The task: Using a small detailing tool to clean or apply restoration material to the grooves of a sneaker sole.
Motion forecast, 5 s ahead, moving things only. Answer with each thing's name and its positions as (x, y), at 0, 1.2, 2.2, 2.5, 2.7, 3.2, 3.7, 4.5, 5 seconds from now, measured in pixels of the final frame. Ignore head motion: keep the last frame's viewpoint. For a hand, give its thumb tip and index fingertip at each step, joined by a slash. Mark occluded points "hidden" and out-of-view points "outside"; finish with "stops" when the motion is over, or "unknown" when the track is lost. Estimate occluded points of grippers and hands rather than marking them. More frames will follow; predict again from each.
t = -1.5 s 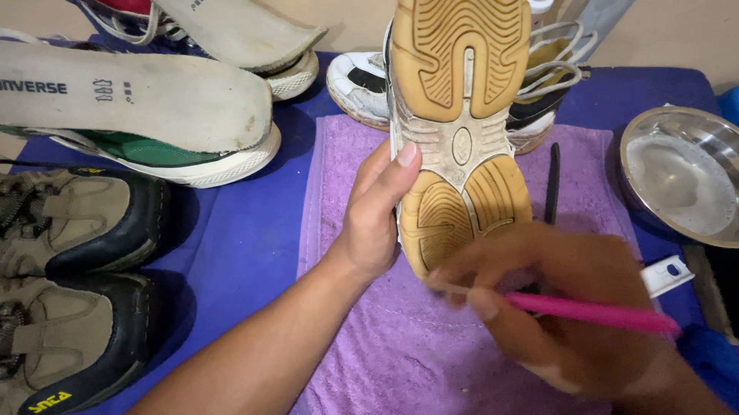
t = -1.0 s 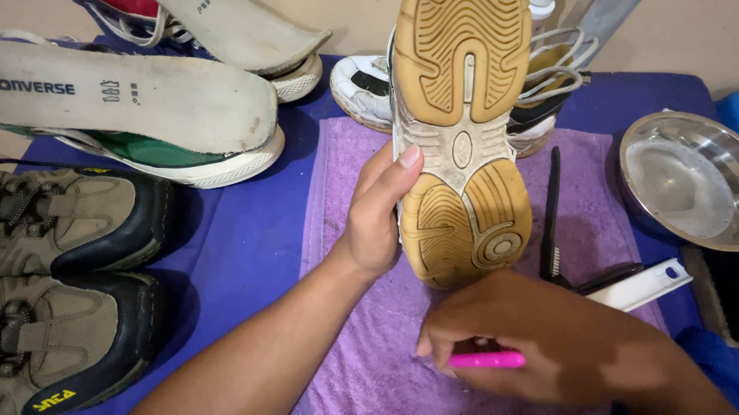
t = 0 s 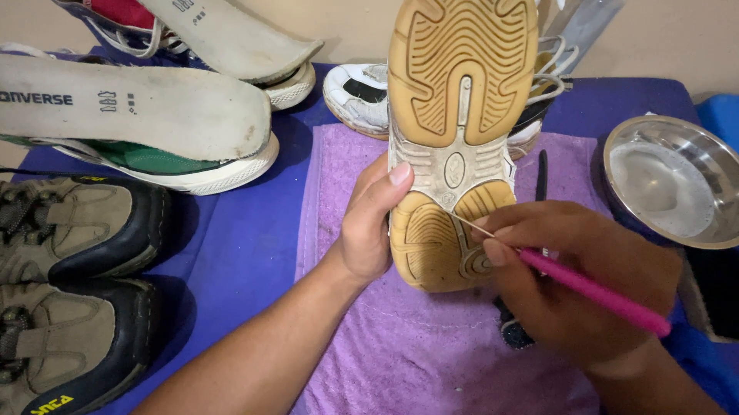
white sneaker with tan rubber sole: (454, 169) (455, 169) (450, 167) (441, 159) (439, 157) (431, 150) stops
pink-handled detailing pick: (566, 277) (526, 307) (545, 320) (546, 313) (551, 300) (542, 285) (536, 263) (536, 244) (523, 248)
left hand: (407, 170)/(449, 144) (408, 172)/(448, 148) (404, 167)/(445, 144) (396, 159)/(440, 138) (396, 157)/(439, 131) (387, 147)/(435, 125) stops
right hand: (491, 235)/(500, 233) (472, 256)/(490, 256) (488, 261)/(507, 273) (489, 263)/(507, 274) (485, 259)/(504, 262) (478, 255)/(486, 250) (473, 253)/(477, 244) (477, 244)/(478, 229) (470, 251)/(469, 251)

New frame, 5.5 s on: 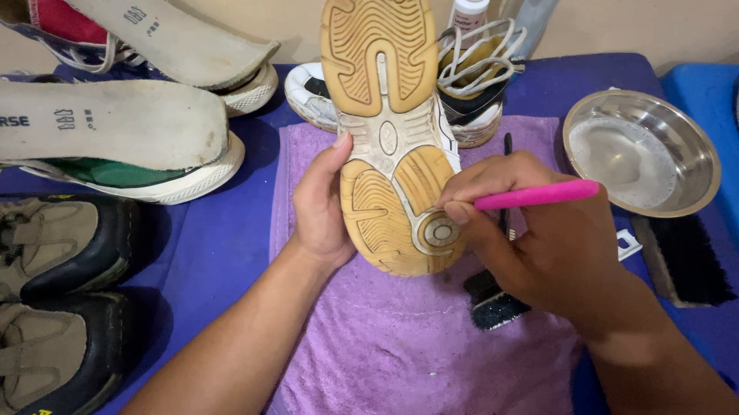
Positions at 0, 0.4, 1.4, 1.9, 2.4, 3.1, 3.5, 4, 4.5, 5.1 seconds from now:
white sneaker with tan rubber sole: (388, 137) (396, 138) (402, 137) (400, 136) (396, 138) (392, 137) (392, 135) (393, 132) (378, 111) (366, 114)
pink-handled detailing pick: (517, 198) (513, 217) (498, 235) (493, 240) (517, 195) (497, 202) (420, 374) (523, 216) (542, 177) (487, 214)
left hand: (345, 137)/(395, 115) (355, 140)/(403, 121) (361, 143)/(401, 125) (361, 140)/(400, 117) (354, 137)/(404, 119) (353, 136)/(398, 114) (351, 135)/(395, 118) (353, 133)/(398, 113) (370, 142)/(375, 92) (362, 144)/(359, 99)
right hand: (452, 205)/(455, 198) (444, 208)/(447, 195) (450, 220)/(435, 209) (455, 219)/(440, 215) (461, 209)/(450, 206) (424, 244)/(432, 243) (381, 385)/(394, 389) (457, 259)/(453, 259) (477, 167)/(468, 173) (418, 196)/(426, 197)

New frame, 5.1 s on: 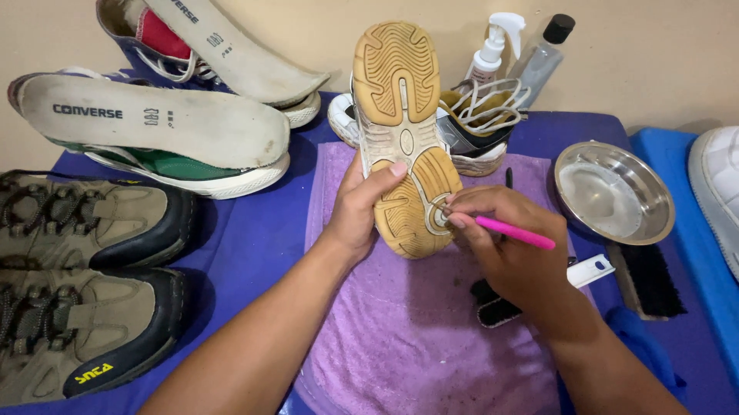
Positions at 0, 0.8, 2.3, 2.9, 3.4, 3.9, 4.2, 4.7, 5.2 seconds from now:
white sneaker with tan rubber sole: (406, 142) (416, 145) (416, 144) (416, 144) (412, 142) (410, 142) (414, 141) (413, 144) (421, 148)
pink-handled detailing pick: (503, 228) (501, 233) (522, 205) (518, 208) (512, 213) (520, 215) (509, 219) (533, 189) (517, 203)
left hand: (402, 165)/(399, 130) (415, 174)/(412, 132) (412, 177)/(411, 136) (414, 177)/(414, 136) (407, 173)/(408, 133) (405, 175)/(406, 133) (407, 176)/(408, 133) (405, 178)/(410, 135) (412, 181)/(421, 139)
right hand: (450, 209)/(453, 212) (451, 207)/(450, 210) (482, 182)/(480, 202) (477, 186)/(479, 206) (476, 189)/(474, 208) (479, 196)/(473, 207) (474, 198)/(474, 202) (484, 184)/(487, 198) (475, 200)/(477, 197)

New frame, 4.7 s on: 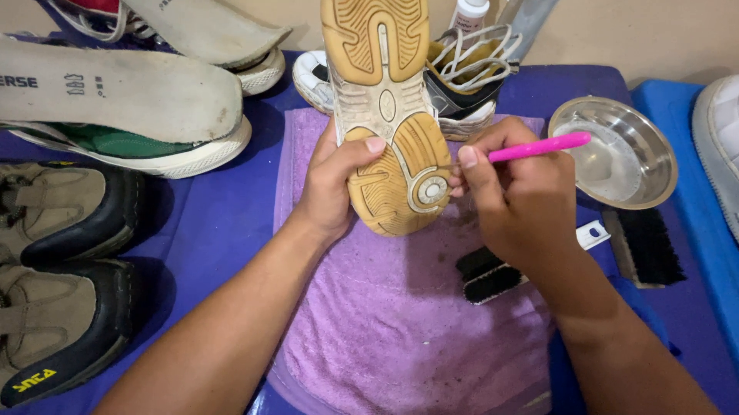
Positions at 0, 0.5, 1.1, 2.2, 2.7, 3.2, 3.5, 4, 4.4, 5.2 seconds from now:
white sneaker with tan rubber sole: (387, 105) (395, 108) (393, 108) (378, 100) (383, 101) (380, 102) (380, 103) (388, 108) (391, 109) (404, 111)
pink-handled detailing pick: (522, 151) (504, 169) (529, 139) (513, 151) (522, 147) (504, 145) (503, 145) (495, 149) (491, 148) (480, 133)
left hand: (377, 145)/(384, 94) (385, 148)/(396, 99) (381, 147)/(394, 103) (371, 135)/(380, 95) (375, 136)/(381, 97) (372, 138)/(381, 95) (373, 138)/(385, 94) (376, 139)/(400, 103) (379, 138)/(402, 109) (391, 142)/(415, 113)
right hand: (467, 148)/(471, 164) (457, 167)/(461, 163) (469, 150)/(481, 151) (456, 150)/(475, 161) (445, 154)/(553, 96) (443, 152)/(519, 135) (441, 153)/(517, 133) (431, 168)/(506, 130) (431, 166)/(502, 136) (423, 172)/(512, 70)

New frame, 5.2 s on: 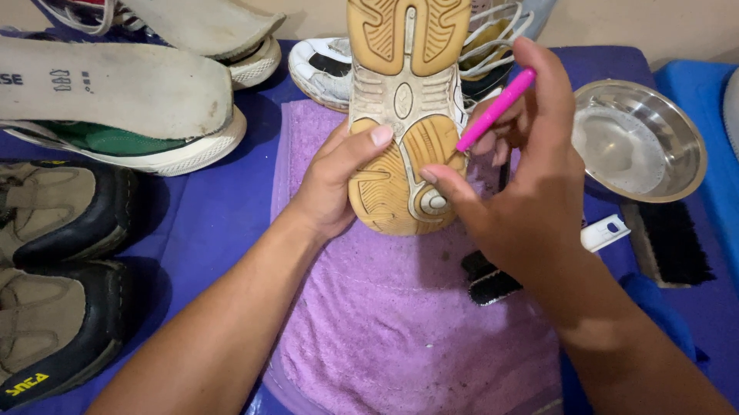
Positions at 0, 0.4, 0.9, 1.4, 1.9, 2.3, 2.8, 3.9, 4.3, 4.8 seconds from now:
white sneaker with tan rubber sole: (403, 100) (406, 97) (419, 97) (425, 98) (429, 98) (429, 97) (419, 94) (376, 94) (373, 94) (354, 86)
pink-handled detailing pick: (485, 122) (464, 133) (449, 129) (425, 152) (410, 154) (399, 170) hidden (496, 226) (517, 148) (543, 142)
left hand: (388, 134)/(416, 102) (390, 132)/(412, 101) (391, 120)/(416, 99) (383, 120)/(418, 103) (367, 105)/(429, 98) (367, 107)/(425, 102) (380, 99)/(423, 91) (347, 112)/(385, 97) (343, 112)/(384, 99) (333, 103)/(365, 74)
right hand: (423, 166)/(520, 50) (415, 174)/(484, 75) (418, 171)/(473, 65) (408, 191)/(418, 91) (402, 197)/(393, 101) (411, 207)/(364, 117) (402, 198)/(361, 148) (465, 229)/(505, 226) (516, 134)/(503, 147) (494, 144)/(475, 153)

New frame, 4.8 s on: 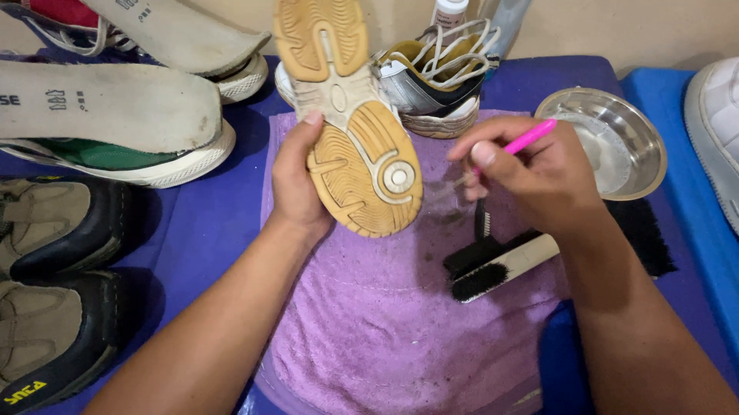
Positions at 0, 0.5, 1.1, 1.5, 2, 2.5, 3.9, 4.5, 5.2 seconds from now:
pink-handled detailing pick: (513, 146) (500, 163) (480, 180) (468, 206) (454, 166) (430, 132) (429, 156) (450, 155) (456, 187)
left hand: (319, 115)/(349, 87) (326, 117)/(348, 100) (329, 117)/(353, 106) (331, 118)/(355, 106) (334, 116)/(355, 116) (333, 116)/(356, 113) (330, 117)/(361, 106) (322, 119)/(350, 112) (324, 120)/(352, 114)
right hand: (468, 149)/(452, 158) (444, 182)/(465, 176) (437, 193)/(453, 186) (435, 199)/(449, 207) (428, 185)/(435, 149) (418, 181)/(433, 91) (418, 183)/(421, 164) (426, 185)/(437, 162) (409, 200)/(436, 194)

